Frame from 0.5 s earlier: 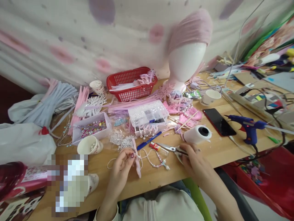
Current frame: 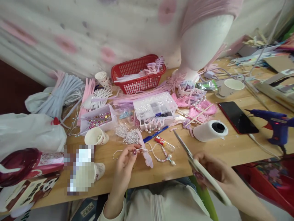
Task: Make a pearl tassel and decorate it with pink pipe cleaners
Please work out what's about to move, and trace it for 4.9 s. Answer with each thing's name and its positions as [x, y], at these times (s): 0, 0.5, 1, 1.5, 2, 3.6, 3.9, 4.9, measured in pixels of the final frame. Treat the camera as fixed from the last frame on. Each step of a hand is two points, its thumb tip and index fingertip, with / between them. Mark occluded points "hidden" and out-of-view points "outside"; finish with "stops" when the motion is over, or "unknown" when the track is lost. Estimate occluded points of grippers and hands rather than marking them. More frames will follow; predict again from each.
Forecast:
pink pipe cleaner ornament with pearls: [146, 153] [148, 147] [152, 147] [147, 151] [147, 151] [143, 128] [146, 124] [148, 126]
scissors with pale green handles: [198, 165] [174, 175] [170, 170] [181, 142] [189, 144] stops
small red lighter: [163, 142] [163, 142] [163, 142] [163, 142] [159, 140] [180, 148] [168, 138] [166, 138]
length of white thread: [117, 155] [119, 153] [119, 152] [128, 149] hidden hidden [118, 151] [118, 151]
left hand: [136, 149]/[138, 150] [140, 151]/[142, 154] [142, 150]/[144, 153] [124, 149]/[130, 139] [127, 147]/[131, 145] [150, 121]/[145, 132] [150, 123]/[147, 129] [153, 122]/[150, 134]
right hand: [192, 172]/[190, 166] [171, 178]/[171, 181] [164, 172]/[167, 176] [185, 146]/[184, 143] [164, 142]/[160, 139] [178, 138]/[174, 154] [164, 129]/[168, 146] [162, 132]/[169, 147]

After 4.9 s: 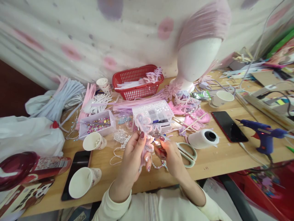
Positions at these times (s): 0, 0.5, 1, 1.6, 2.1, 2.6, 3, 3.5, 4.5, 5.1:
pink pipe cleaner ornament with pearls: [146, 134] [145, 134] [147, 134] [144, 135] [145, 134] [147, 141] [150, 148] [155, 148] [151, 137] [152, 141]
small red lighter: [161, 146] [168, 145] [160, 147] [153, 149] stops
long wooden stick: [193, 123] [193, 123] [193, 123] [194, 124] [242, 103] [221, 125] [186, 163] [185, 161] [210, 172] [223, 178]
left hand: [150, 131]/[147, 141] [149, 133]/[146, 143] [148, 129]/[147, 142] [147, 131]/[142, 140] [149, 130]/[146, 139] [154, 128]/[151, 147] [154, 127]/[154, 146] [154, 129]/[155, 148] [160, 137]/[157, 147] [165, 139]/[161, 150]
right hand: [158, 139]/[165, 155] [169, 133]/[165, 153] [199, 143]/[197, 143] [192, 121]/[203, 128] [238, 103]/[250, 96] unknown

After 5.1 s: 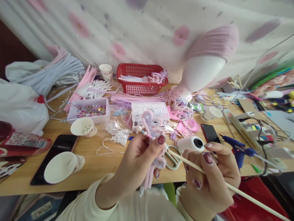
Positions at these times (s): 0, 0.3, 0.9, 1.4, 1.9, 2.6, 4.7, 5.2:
pink pipe cleaner ornament with pearls: [153, 135] [152, 136] [152, 134] [150, 146] [149, 148] [139, 135] [120, 136] [118, 138]
long wooden stick: [214, 178] [213, 177] [212, 175] [195, 177] [198, 168] [200, 158] [196, 124] [196, 124]
left hand: [171, 134]/[159, 146] [167, 135]/[156, 148] [165, 132]/[154, 146] [163, 129]/[152, 149] [167, 130]/[152, 150] [141, 144]/[134, 145] [125, 145]/[118, 148] [124, 147]/[118, 148]
right hand: [202, 152]/[204, 148] [199, 153]/[199, 147] [196, 156]/[199, 152] [204, 174]/[183, 164] unknown

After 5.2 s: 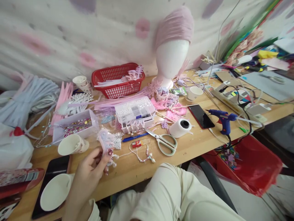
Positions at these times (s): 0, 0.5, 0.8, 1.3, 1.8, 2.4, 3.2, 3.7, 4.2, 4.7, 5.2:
pink pipe cleaner ornament with pearls: [107, 144] [107, 144] [114, 142] [116, 145] [120, 142] [120, 138] [116, 141] [117, 145] [117, 143] [143, 144] [123, 135]
pearl bead strand on white thread: [147, 158] [138, 157] [136, 152] [144, 156] [146, 155] [147, 154] [145, 153] [146, 156] [151, 154] [150, 158] [151, 153]
left hand: [114, 151]/[110, 154] [114, 151]/[112, 155] [117, 149]/[117, 153] [119, 152]/[120, 154] [125, 148]/[125, 150] [123, 141]/[124, 145] [124, 148]/[122, 149] [123, 151]/[121, 153] [124, 148]/[123, 150] [144, 144]/[147, 146] [125, 131]/[129, 128]

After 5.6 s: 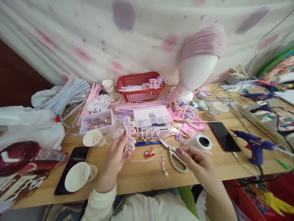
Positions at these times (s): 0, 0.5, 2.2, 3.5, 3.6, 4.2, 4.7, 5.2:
pink pipe cleaner ornament with pearls: [130, 134] [139, 142] [143, 136] [150, 136] [150, 134] [149, 137] [149, 138] [145, 139]
pearl bead strand on white thread: [163, 165] [162, 167] hidden [167, 173] [167, 172] [166, 171] [165, 173] [160, 174]
left hand: [131, 132]/[135, 137] [146, 142]/[145, 144] [146, 133]/[146, 135] [146, 139]/[146, 140] [148, 141]/[150, 139] [144, 138]/[148, 138] [123, 136]/[125, 139] [142, 143]/[139, 156]
right hand: [178, 150]/[176, 157] [162, 144]/[160, 149] unknown

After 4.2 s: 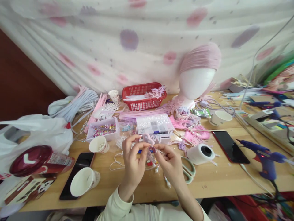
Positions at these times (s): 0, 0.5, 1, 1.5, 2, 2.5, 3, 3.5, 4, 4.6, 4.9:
pink pipe cleaner ornament with pearls: [150, 144] [150, 146] [147, 146] [145, 149] [156, 154] [157, 146] [153, 153] [146, 159] [144, 168] [147, 165] [144, 160]
pearl bead strand on white thread: [166, 179] [165, 181] [160, 181] [158, 180] [162, 183] [164, 182] [164, 183] [163, 184] hidden hidden hidden
left hand: [145, 145]/[149, 146] [126, 143]/[127, 146] [143, 150]/[140, 163] [145, 158]/[150, 167] [148, 161]/[154, 172] [157, 161]/[158, 173] [148, 159]/[145, 175] [148, 155]/[139, 134] [147, 166]/[148, 167] [147, 168]/[153, 169] [149, 165]/[150, 170]
right hand: [152, 149]/[151, 150] [154, 153]/[152, 152] [147, 154]/[150, 163] [149, 155]/[151, 164] [154, 160]/[154, 169] [159, 153]/[156, 158] [154, 164]/[149, 169] [153, 163]/[152, 174] [152, 165]/[150, 173] [155, 166]/[153, 170] [155, 165]/[151, 168]

